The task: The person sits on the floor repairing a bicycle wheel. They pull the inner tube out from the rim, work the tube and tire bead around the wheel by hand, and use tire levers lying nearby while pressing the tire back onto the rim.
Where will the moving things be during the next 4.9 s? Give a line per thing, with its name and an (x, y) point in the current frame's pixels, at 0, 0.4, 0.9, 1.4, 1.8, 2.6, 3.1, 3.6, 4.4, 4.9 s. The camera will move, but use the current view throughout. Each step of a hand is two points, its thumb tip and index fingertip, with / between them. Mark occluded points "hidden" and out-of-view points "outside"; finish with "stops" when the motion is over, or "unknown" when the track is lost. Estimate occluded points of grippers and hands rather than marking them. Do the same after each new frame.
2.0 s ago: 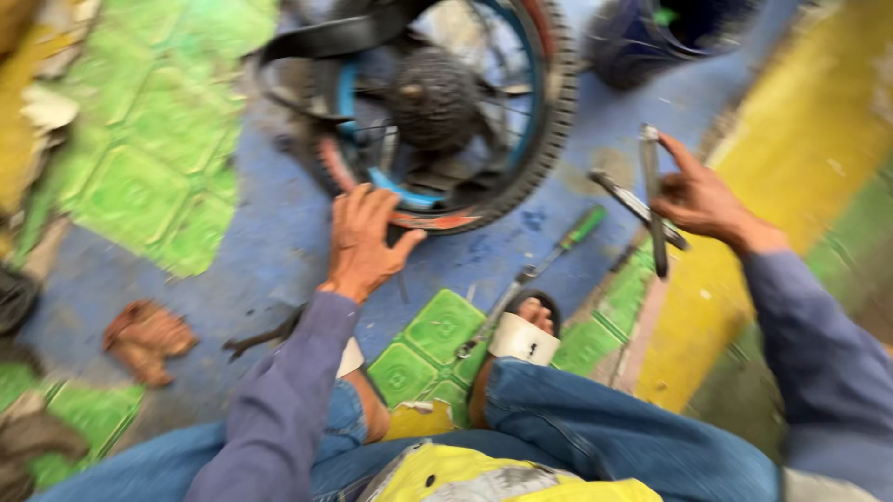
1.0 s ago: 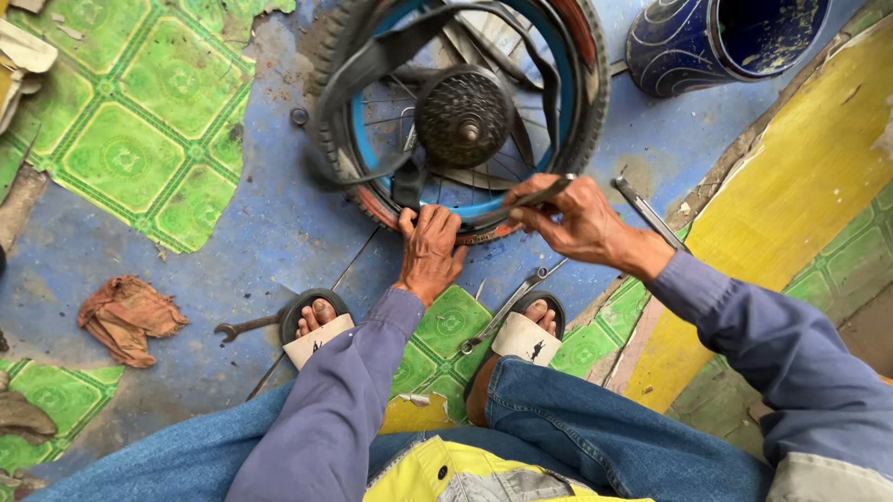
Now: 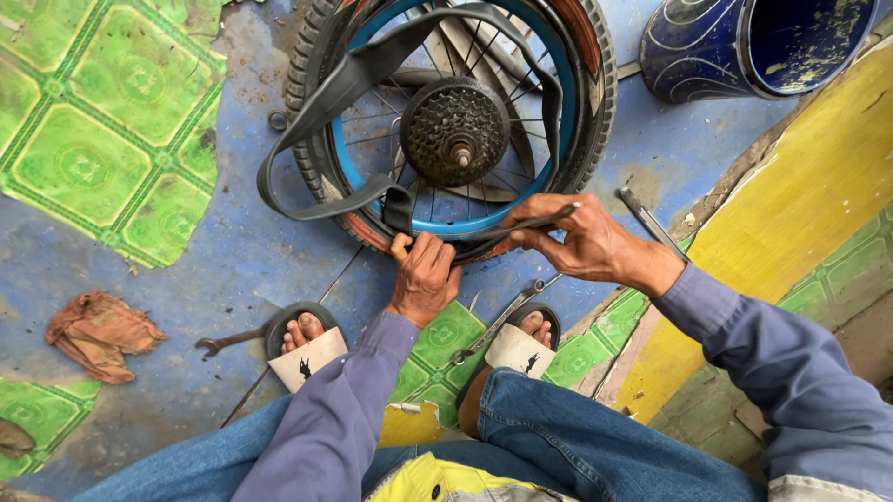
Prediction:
bicycle wheel with blue rim and tire: (453, 125) (446, 131) (451, 137) (449, 139) (450, 143) (453, 137) (452, 135) (452, 134) (455, 129) (457, 128)
metal tire lever: (519, 226) (498, 222) (521, 210) (513, 202) (493, 208) (484, 185) (476, 188) (505, 244) (516, 252) (516, 270)
left hand: (457, 268)/(449, 261) (458, 270)/(449, 264) (458, 269)/(451, 268) (457, 269)/(453, 267) (457, 269)/(452, 268) (456, 266)/(453, 266) (456, 268)/(451, 270) (455, 267)/(452, 268) (458, 277)/(441, 231) (435, 282)/(438, 223)
right hand: (513, 240)/(504, 227) (490, 237)/(479, 227) (510, 228)/(497, 219) (507, 216)/(499, 215) (494, 223)/(483, 218) (484, 204)/(474, 200) (473, 208)/(467, 202) (514, 256)/(489, 250) (524, 262)/(504, 249) (535, 286)/(503, 265)

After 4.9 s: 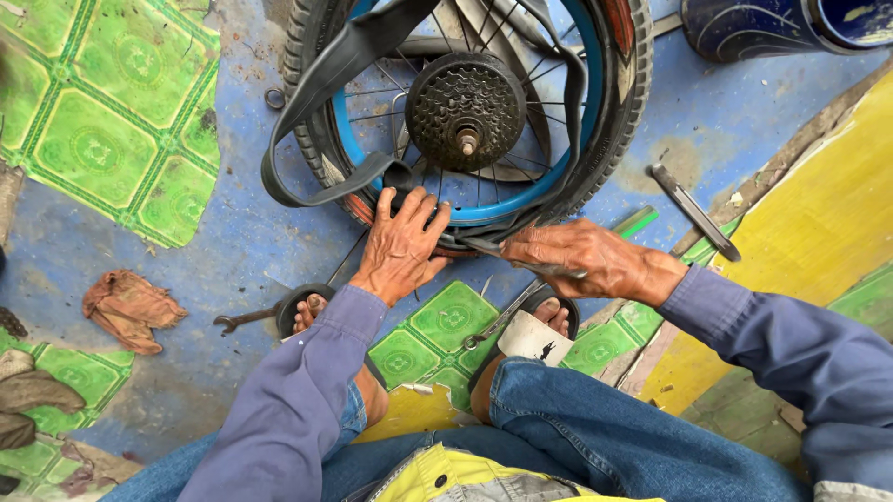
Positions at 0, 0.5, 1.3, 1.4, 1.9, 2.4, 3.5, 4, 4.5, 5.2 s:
bicycle wheel with blue rim and tire: (466, 100) (465, 99) (469, 102) (469, 99) (467, 99) (469, 101) (467, 126) (468, 117) (467, 106) (465, 101)
metal tire lever: (522, 258) (521, 242) (505, 283) (506, 277) (505, 263) (513, 237) (491, 294) (494, 297) (490, 291) (501, 266)
right hand: (544, 276)/(507, 253) (505, 258)/(490, 242) (515, 299)/(481, 276) (507, 291)/(481, 269) (501, 273)/(482, 261) (498, 251)/(490, 239) (505, 315)/(474, 277) (504, 316)/(475, 278) (501, 317)/(475, 283) (489, 276)/(478, 259)

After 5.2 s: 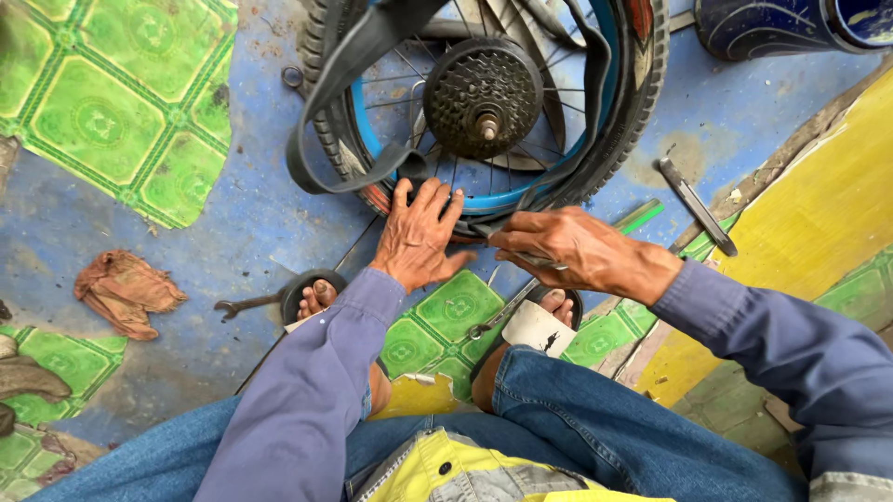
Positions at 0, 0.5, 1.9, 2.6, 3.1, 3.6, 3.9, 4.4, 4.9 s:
metal tire lever: (519, 251) (510, 271) (564, 211) (567, 230) (565, 241) (555, 233) (561, 230) (558, 229) (566, 232)
left hand: (465, 259)/(456, 194) (460, 252)/(453, 242) (462, 243)/(458, 238) (464, 250)/(458, 234) (463, 249)/(454, 232) (469, 248)/(459, 227) (471, 249)/(461, 230) (472, 248)/(463, 225) (474, 248)/(466, 225)
right hand: (507, 260)/(496, 244) (513, 291)/(493, 265) (550, 225)/(547, 212) (556, 243)/(545, 218) (555, 249)/(549, 230) (547, 232)/(548, 214) (550, 238)/(556, 223) (535, 230)/(530, 216) (548, 235)/(536, 211)

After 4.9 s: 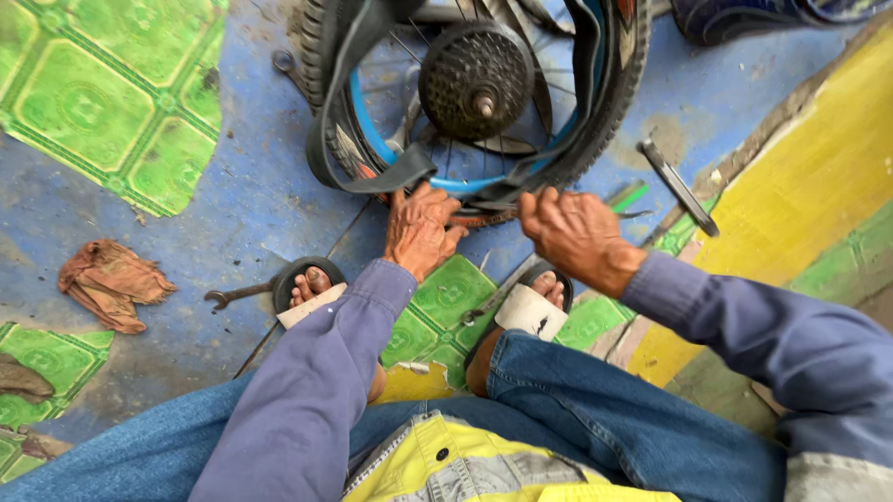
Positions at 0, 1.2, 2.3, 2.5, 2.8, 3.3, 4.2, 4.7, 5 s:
metal tire lever: (555, 212) (517, 171) (545, 179) (525, 169) (500, 172) (537, 225) (539, 231) (534, 226) (539, 233)
left hand: (466, 232)/(458, 209) (465, 236)/(458, 218) (462, 232)/(460, 224) (464, 232)/(460, 225) (462, 230)/(467, 222) (460, 230)/(457, 229) (465, 235)/(460, 224) stops
right hand: (538, 215)/(526, 192) (491, 196)/(499, 196) (506, 193)/(521, 201) (491, 191)/(507, 195) (473, 208)/(481, 201) (516, 236)/(506, 213) (522, 247)/(509, 234) (516, 242)/(510, 229) (525, 244)/(518, 230)

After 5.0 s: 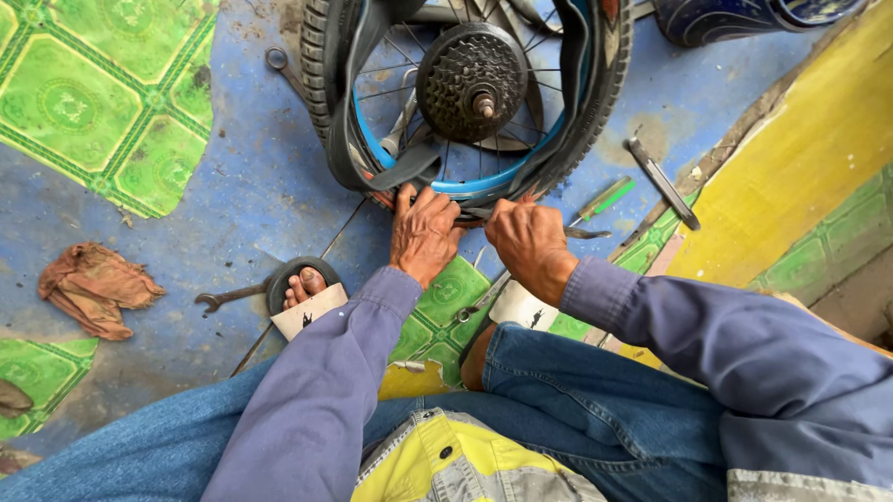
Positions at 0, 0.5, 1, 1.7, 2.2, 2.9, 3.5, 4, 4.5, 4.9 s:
bicycle wheel with blue rim and tire: (470, 77) (469, 78) (471, 66) (461, 48) (477, 17) (484, 13) (487, 14) (491, 9) stops
metal tire lever: (530, 229) (649, 179) (671, 166) stops
black rubber inner tube: (366, 31) (366, 31) (366, 31) (366, 31) outside outside outside outside outside outside
left hand: (459, 230)/(454, 218) (465, 229)/(458, 219) (373, 188)/(373, 190) outside outside outside outside outside stops
right hand: (518, 240)/(511, 227) (607, 183)/(628, 193) (607, 41)/outside (528, 172)/(521, 183) outside outside outside outside outside outside

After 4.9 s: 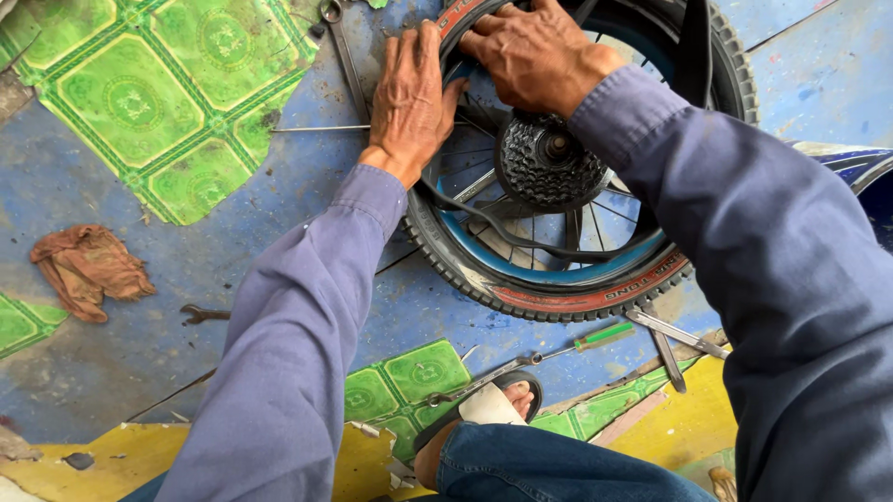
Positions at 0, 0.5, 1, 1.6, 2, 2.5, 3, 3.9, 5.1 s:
bicycle wheel with blue rim and tire: (565, 151) (565, 152) (549, 235) (515, 250) (516, 253) (512, 258) (510, 261) (514, 259) (488, 276)
black rubber inner tube: (695, 42) (698, 48) (712, 213) (537, 310) (541, 311) (531, 312) (519, 313) (527, 312) (525, 337)
left hand: (459, 83)/(429, 21) (448, 70)/(422, 35) (515, 131)/(545, 75) (548, 139)/(581, 105) (540, 145)/(550, 92) (584, 158)/(579, 106) (565, 153)/(558, 145) (555, 151)/(566, 147) (502, 220)/(509, 203)
right hand: (495, 63)/(455, 35) (488, 63)/(459, 39) (599, 189)/(588, 134) (574, 193)/(588, 150) (575, 204)/(586, 153) (564, 210)/(576, 160) (553, 218)/(589, 169) (556, 198)/(589, 143) (540, 196)/(545, 172)

